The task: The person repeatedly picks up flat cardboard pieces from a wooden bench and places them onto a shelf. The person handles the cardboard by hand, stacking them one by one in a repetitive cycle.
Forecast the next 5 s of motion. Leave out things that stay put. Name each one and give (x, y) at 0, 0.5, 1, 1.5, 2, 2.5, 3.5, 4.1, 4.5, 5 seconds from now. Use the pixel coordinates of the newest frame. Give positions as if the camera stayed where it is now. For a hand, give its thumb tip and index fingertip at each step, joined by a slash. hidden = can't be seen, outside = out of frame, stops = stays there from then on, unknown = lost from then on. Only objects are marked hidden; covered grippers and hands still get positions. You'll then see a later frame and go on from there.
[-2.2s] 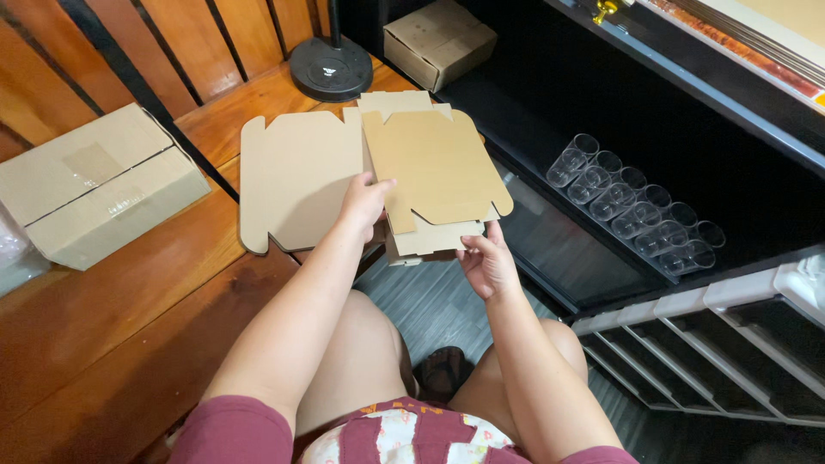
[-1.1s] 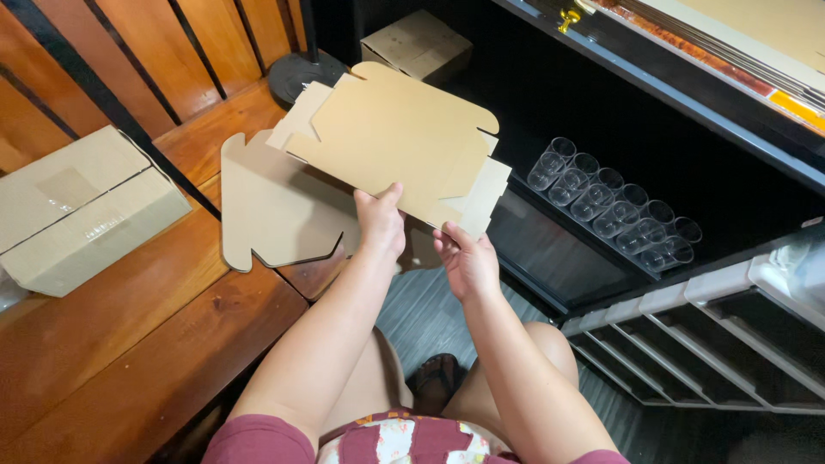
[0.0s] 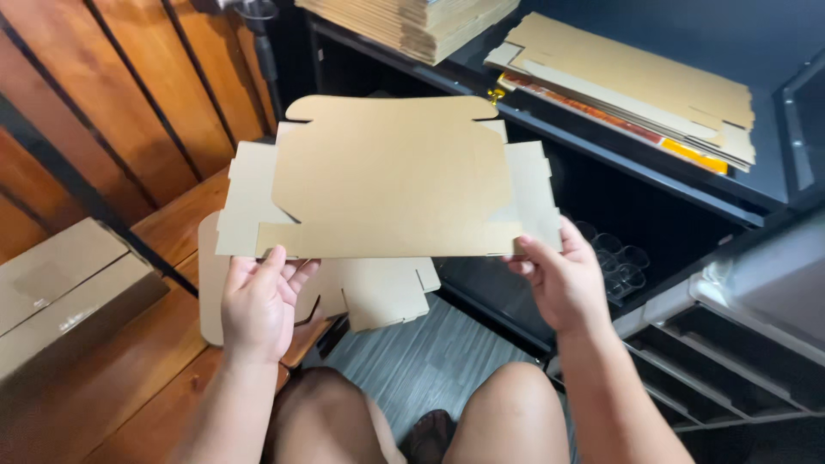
flat die-cut cardboard box blank: (391, 184) (575, 87) (639, 45) (628, 63) (622, 72) (618, 78) (619, 97) (619, 97) hidden hidden
left hand: (275, 258)/(268, 253) (436, 111)/(436, 115) (521, 39)/(523, 45) (524, 53)/(514, 57) (518, 59)/(504, 65) (519, 64)/(501, 62) (311, 285)/(289, 271) (233, 337)/(200, 327) (233, 345)/(194, 324) (229, 344)/(192, 329)
right hand: (519, 238)/(530, 218) (725, 192)/(740, 173) (765, 127)/(789, 103) (735, 123)/(763, 102) (730, 127)/(755, 118) (723, 135)/(754, 122) (479, 256)/(483, 242) (378, 299)/(376, 278) (351, 297)/(352, 274) (351, 296)/(353, 274)

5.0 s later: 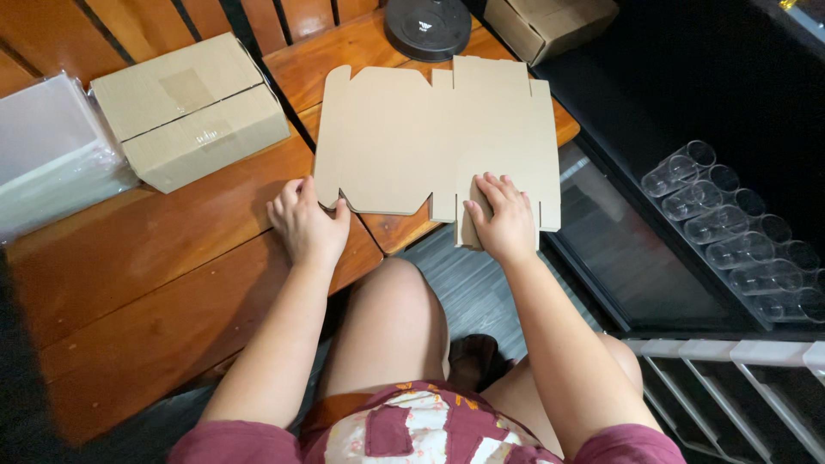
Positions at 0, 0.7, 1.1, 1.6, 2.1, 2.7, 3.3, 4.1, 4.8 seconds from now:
flat die-cut cardboard box blank: (438, 144) (438, 144) (438, 144) (441, 140) (442, 137) (444, 133) (446, 145) (493, 149) (453, 147)
left hand: (339, 207)/(310, 180) (338, 202)/(311, 181) (341, 199)/(311, 176) (339, 176)/(309, 160) (322, 154)/(314, 148) (332, 141)/(326, 143) (344, 162)/(325, 140) (371, 184)/(350, 165) (389, 191)/(377, 173)
right hand: (468, 202)/(477, 179) (469, 203)/(476, 178) (468, 203)/(477, 178) (469, 202)/(478, 179) (469, 202)/(479, 179) (469, 201)/(478, 178) (531, 195)/(551, 177) (611, 173)/(619, 164) (444, 205)/(429, 186)

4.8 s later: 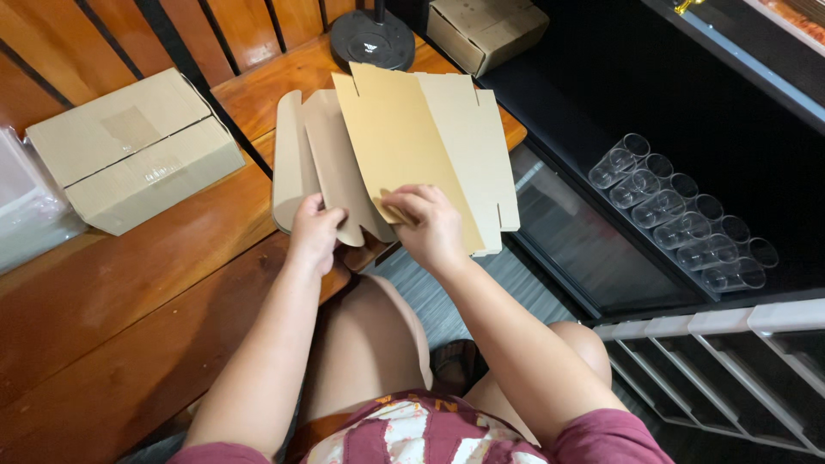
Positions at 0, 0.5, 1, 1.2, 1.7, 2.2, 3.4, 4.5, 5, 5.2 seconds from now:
flat die-cut cardboard box blank: (402, 161) (426, 164) (444, 167) (448, 166) (465, 162) (496, 134) outside outside outside outside
left hand: (347, 209)/(335, 193) (391, 215)/(373, 197) (429, 224)/(418, 212) (391, 183)/(370, 167) (394, 172)/(387, 144) (391, 172)/(391, 134) outside outside outside outside
right hand: (401, 217)/(383, 201) (410, 247)/(418, 223) (463, 239)/(480, 219) (474, 239)/(493, 216) (497, 236)/(520, 208) (542, 242)/(574, 199) outside outside outside outside

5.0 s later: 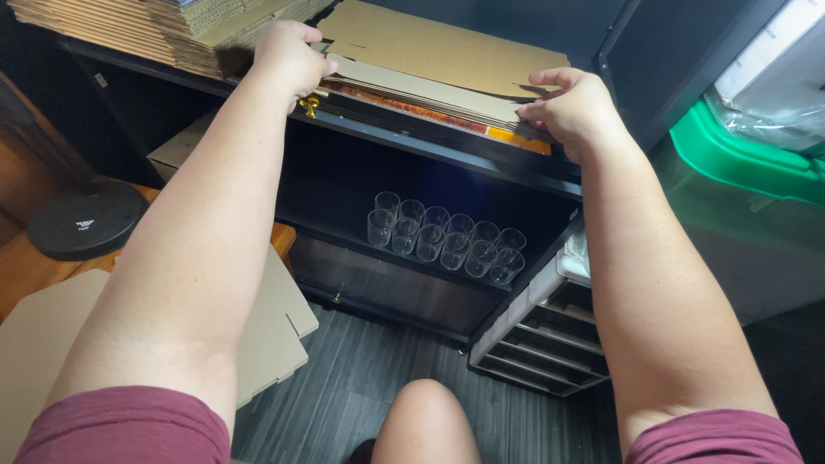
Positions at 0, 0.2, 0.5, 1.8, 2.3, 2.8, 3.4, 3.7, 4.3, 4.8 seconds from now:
left hand: (335, 67)/(318, 34) (334, 71)/(329, 40) (329, 71)/(334, 58) (325, 73)/(335, 62) (292, 68)/(289, 45) (145, 347)/(134, 329) outside outside outside outside
right hand: (516, 111)/(528, 78) (516, 112)/(529, 79) (515, 112)/(527, 81) (514, 115)/(531, 80) (522, 69)/(532, 48) (356, 277)/(356, 254) (238, 337)/(234, 317) (197, 365)/(190, 339) stops

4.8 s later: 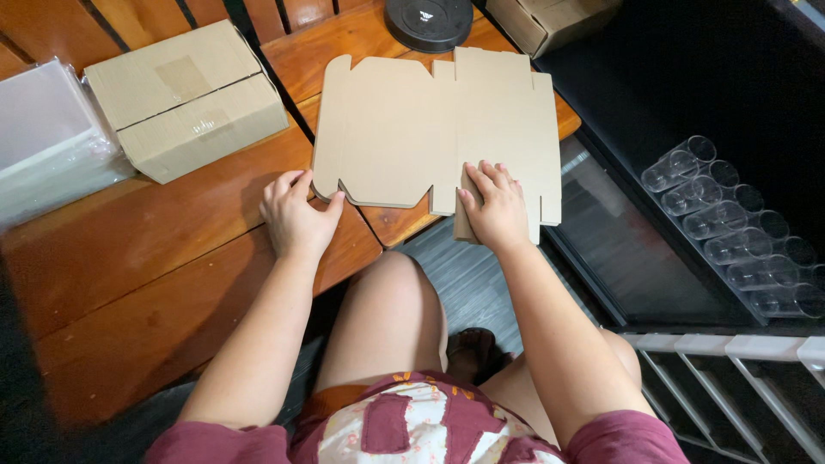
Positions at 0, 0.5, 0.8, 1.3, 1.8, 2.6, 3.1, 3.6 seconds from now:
left hand: (338, 197)/(311, 174) (338, 196)/(313, 172) (336, 197)/(305, 164) stops

